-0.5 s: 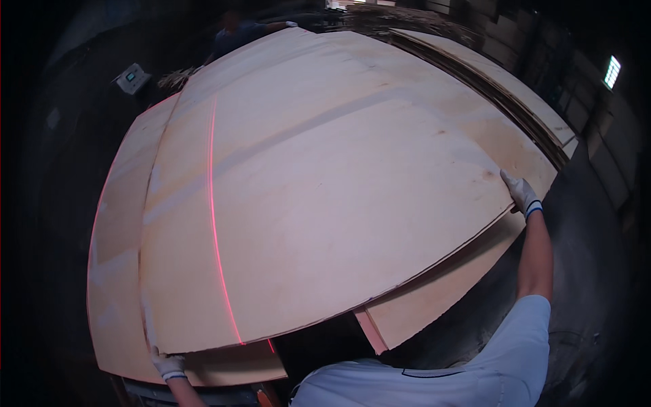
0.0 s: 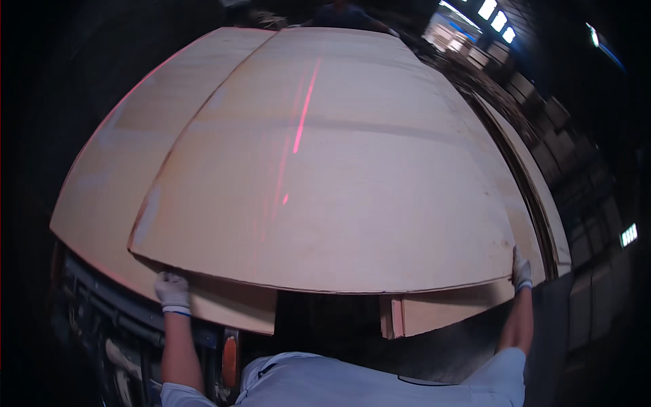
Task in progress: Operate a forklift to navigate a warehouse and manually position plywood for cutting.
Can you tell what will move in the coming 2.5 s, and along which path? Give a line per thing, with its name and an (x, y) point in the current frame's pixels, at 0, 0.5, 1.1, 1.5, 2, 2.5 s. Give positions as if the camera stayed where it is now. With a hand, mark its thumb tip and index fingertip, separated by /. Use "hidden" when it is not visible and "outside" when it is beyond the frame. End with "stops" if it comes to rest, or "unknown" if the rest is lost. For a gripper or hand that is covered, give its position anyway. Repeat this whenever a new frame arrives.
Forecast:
large pale plywood sheet: (325, 158) (259, 169) (186, 186) (176, 179) (179, 177) (184, 169)
left hand: (171, 262)/(176, 263) (313, 289)/(326, 282) (186, 310)/(191, 310) (168, 303)/(175, 306) (167, 297)/(174, 300) (202, 295)/(197, 269)
right hand: (523, 253)/(517, 265) (407, 262)/(399, 283) (246, 309)/(252, 337) (226, 309)/(246, 340) (227, 303)/(240, 329) (232, 302)/(248, 331)

